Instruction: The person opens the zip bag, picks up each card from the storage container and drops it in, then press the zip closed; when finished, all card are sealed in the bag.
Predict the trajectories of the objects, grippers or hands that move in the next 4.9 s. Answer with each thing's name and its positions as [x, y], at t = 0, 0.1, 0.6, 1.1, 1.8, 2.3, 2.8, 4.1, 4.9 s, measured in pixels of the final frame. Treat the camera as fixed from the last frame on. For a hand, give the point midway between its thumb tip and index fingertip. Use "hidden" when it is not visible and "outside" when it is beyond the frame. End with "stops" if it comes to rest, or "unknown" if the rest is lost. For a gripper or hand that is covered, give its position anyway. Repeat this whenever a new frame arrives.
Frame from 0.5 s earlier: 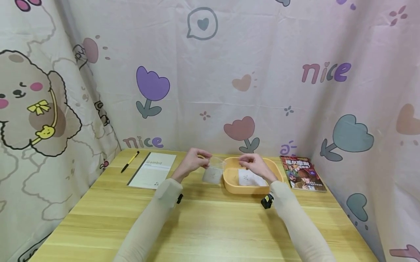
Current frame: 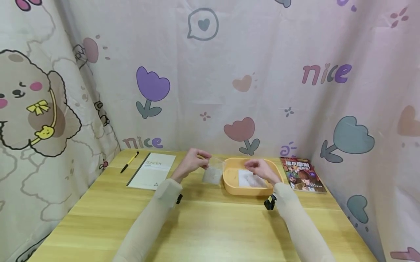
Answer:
white paper card: [248, 178] [248, 178] [248, 178] [248, 178] [248, 177] [246, 176] [242, 166] [227, 146] [223, 153]
right hand: [243, 168] [245, 170] [247, 177] [247, 178] [247, 175] [245, 172] [243, 162] [231, 144] [225, 149]

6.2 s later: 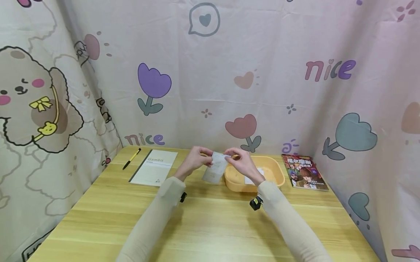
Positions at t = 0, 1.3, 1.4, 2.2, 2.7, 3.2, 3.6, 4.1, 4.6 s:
right hand: [221, 157] [225, 157] [227, 157] [241, 162] [252, 169] [252, 174] stops

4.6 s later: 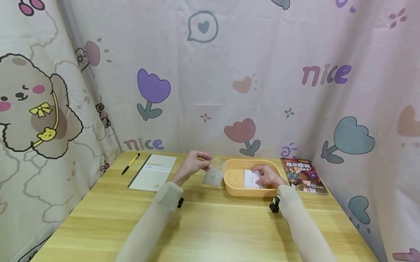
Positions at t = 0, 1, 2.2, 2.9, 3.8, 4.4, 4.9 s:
white paper card: [253, 179] [245, 168] [234, 149] [224, 155] [215, 170] [214, 174] [213, 178]
right hand: [252, 179] [247, 163] [240, 146] [228, 150] [220, 162] stops

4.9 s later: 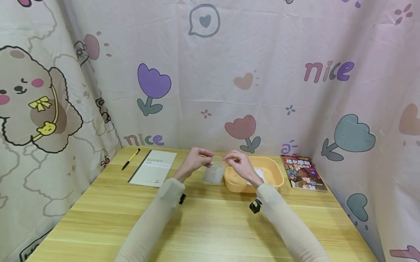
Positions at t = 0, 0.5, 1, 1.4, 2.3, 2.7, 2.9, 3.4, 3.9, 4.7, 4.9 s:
white paper card: [257, 175] [257, 175] [257, 175] [257, 175] [256, 175] [255, 175] [255, 174] [251, 166] [248, 163] [239, 158] [240, 155]
right hand: [222, 161] [231, 158] [243, 161] [251, 168] [252, 177] [251, 172] [251, 168] [249, 160] [247, 157] [241, 150] [241, 148]

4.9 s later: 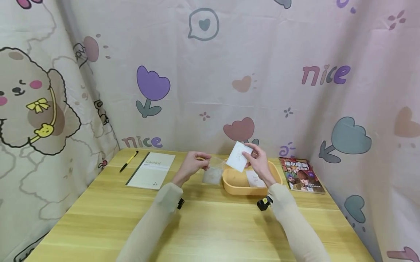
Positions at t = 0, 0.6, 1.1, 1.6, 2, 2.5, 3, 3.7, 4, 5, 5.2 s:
white paper card: [240, 156] [235, 151] [230, 149] [226, 151] [223, 156] [218, 164] [214, 169] [213, 174] hidden hidden hidden
right hand: [240, 149] [238, 145] [232, 144] [228, 145] [223, 149] [219, 154] [219, 161] [223, 160] [228, 159] [245, 170] [247, 173]

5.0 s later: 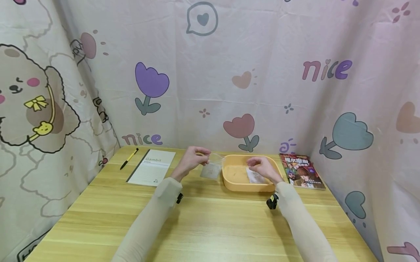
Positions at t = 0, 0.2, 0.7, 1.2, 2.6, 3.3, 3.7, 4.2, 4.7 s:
white paper card: [255, 175] [255, 175] [256, 175] [255, 175] [248, 168] [243, 160] [244, 152] [238, 145] [229, 150]
right hand: [245, 167] [247, 170] [251, 176] [249, 176] [246, 163] [241, 153] [244, 146] [239, 140] [229, 144]

